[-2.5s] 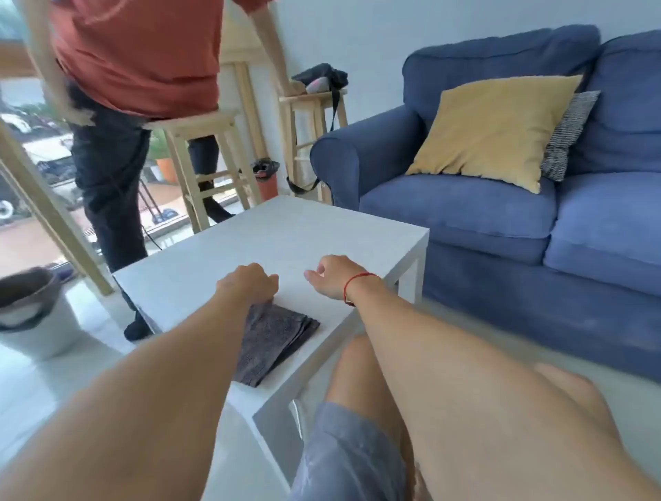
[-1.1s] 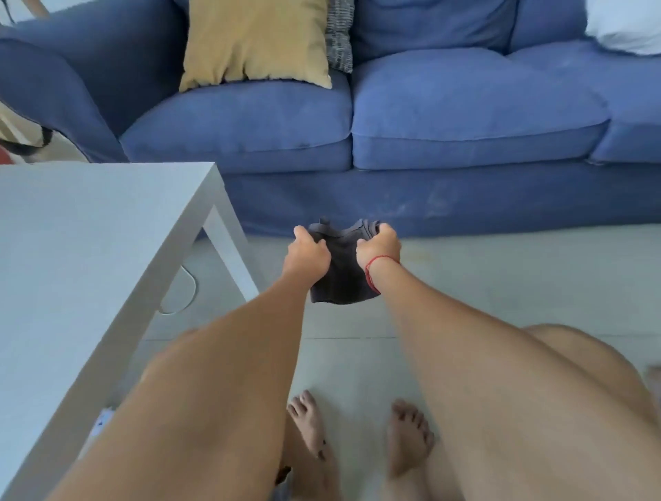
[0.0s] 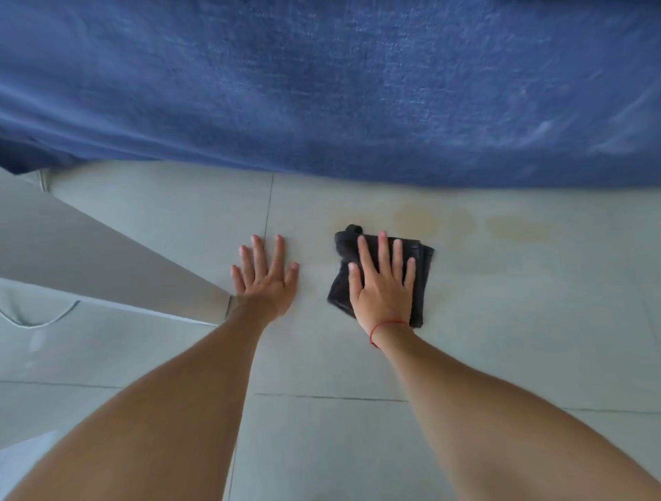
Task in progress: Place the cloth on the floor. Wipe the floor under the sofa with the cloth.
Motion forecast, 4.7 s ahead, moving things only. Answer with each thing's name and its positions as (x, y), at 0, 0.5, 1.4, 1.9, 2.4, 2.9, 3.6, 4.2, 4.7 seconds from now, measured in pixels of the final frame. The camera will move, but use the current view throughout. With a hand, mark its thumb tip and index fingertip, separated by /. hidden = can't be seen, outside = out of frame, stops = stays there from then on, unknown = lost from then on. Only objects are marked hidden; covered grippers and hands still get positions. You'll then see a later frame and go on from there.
dark gray folded cloth: (382, 277) (343, 248) (354, 226) (350, 287) (358, 243) (429, 297) (421, 247) (458, 255) (437, 215)
left hand: (293, 262)/(277, 235) (288, 263)/(268, 235) (289, 263)/(269, 234) (288, 262)/(268, 235) (286, 265)/(268, 236) (355, 257)/(346, 226) stops
right hand: (353, 265)/(362, 239) (305, 251)/(307, 223) (322, 221)/(327, 195) (322, 286)/(321, 260) (326, 244)/(328, 218) (407, 292)/(405, 265) (398, 241)/(402, 217) (441, 238)/(455, 217) (408, 205)/(410, 183)

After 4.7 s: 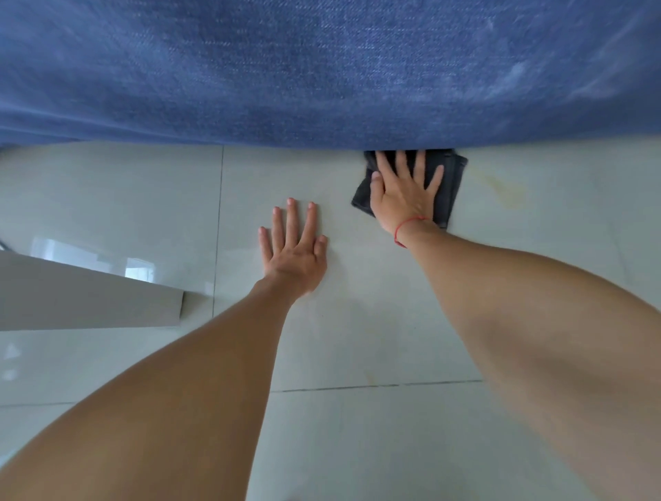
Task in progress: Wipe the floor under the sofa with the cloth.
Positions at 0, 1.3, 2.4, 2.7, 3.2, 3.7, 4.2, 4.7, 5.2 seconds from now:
dark gray folded cloth: (410, 184) (413, 243) (436, 185) (451, 248) (509, 217) (378, 231) (578, 299) (403, 266) (509, 326)
left hand: (319, 234)/(309, 201) (320, 232)/(308, 196) (383, 218)/(367, 182) (382, 217)/(366, 181) (381, 214)/(366, 179) (322, 227)/(311, 193) (381, 261)/(363, 222) (332, 269)/(317, 232) (298, 312)/(271, 276)
right hand: (377, 176)/(378, 151) (387, 254)/(381, 227) (403, 191)/(397, 162) (428, 261)/(416, 230) (465, 204)/(485, 178) (346, 243)/(340, 214) (546, 283)/(563, 258) (365, 279)/(358, 247) (480, 328)/(486, 293)

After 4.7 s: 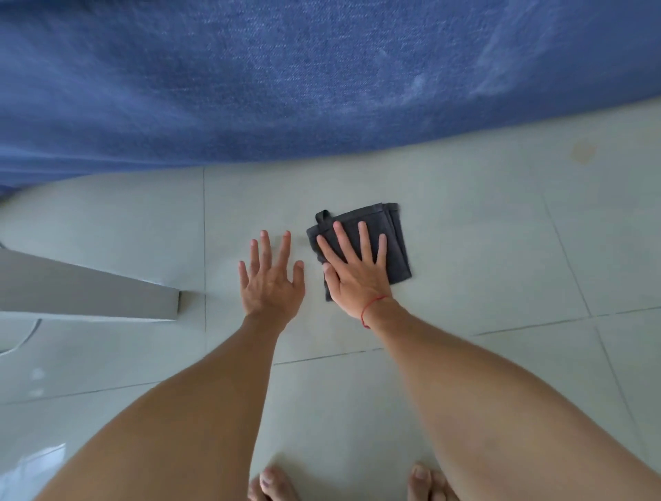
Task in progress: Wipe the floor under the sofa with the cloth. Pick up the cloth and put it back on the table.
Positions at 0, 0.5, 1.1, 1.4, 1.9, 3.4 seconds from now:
dark gray folded cloth: (362, 251) (453, 292) (347, 302) (406, 271) (331, 282) hidden
left hand: (298, 259)/(284, 229) (274, 299)/(249, 271) (273, 299)/(248, 271) (273, 298)/(248, 271) (261, 264)/(239, 261) unknown
right hand: (328, 265)/(323, 239) (429, 296)/(434, 266) (324, 321)/(321, 292) (376, 271)/(387, 244) (346, 258)/(375, 247) unknown

